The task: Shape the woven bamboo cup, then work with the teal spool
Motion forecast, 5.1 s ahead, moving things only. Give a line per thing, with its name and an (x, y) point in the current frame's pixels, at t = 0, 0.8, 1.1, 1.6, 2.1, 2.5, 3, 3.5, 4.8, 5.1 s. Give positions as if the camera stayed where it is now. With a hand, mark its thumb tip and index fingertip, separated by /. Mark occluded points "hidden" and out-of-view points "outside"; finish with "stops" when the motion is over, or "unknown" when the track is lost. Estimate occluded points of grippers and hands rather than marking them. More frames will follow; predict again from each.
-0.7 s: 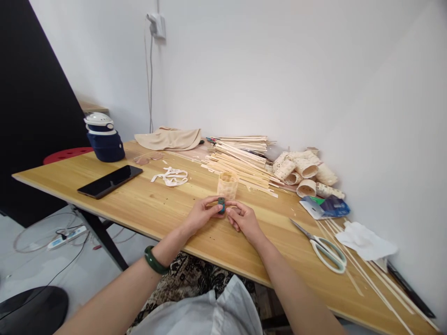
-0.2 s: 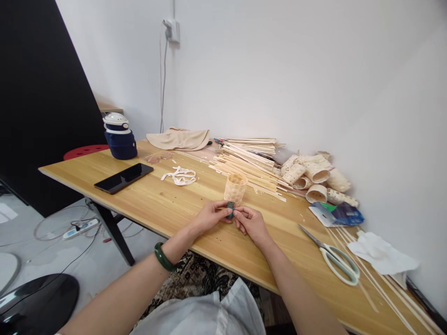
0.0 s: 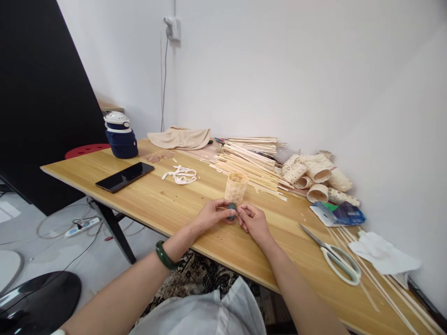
teal thread spool: (232, 211) (230, 205) (231, 205) (235, 209) (235, 212) (236, 212) (242, 209) (244, 206) (224, 256) (224, 255)
left hand: (239, 213)/(236, 209) (237, 211)/(234, 202) (236, 210)/(235, 201) (240, 217)/(237, 205) (234, 202)/(231, 206) (237, 207)/(231, 209) (235, 205)/(231, 208) (231, 200)/(227, 202) (223, 267)/(218, 252) (222, 262)/(218, 251)
right hand: (235, 207)/(237, 214) (250, 198)/(249, 204) (242, 203)/(239, 204) (235, 207)/(235, 209) (235, 208)/(236, 210) (236, 207)/(237, 211) (245, 204)/(240, 205) (247, 202)/(242, 206) (233, 262)/(231, 247) (241, 255)/(234, 256)

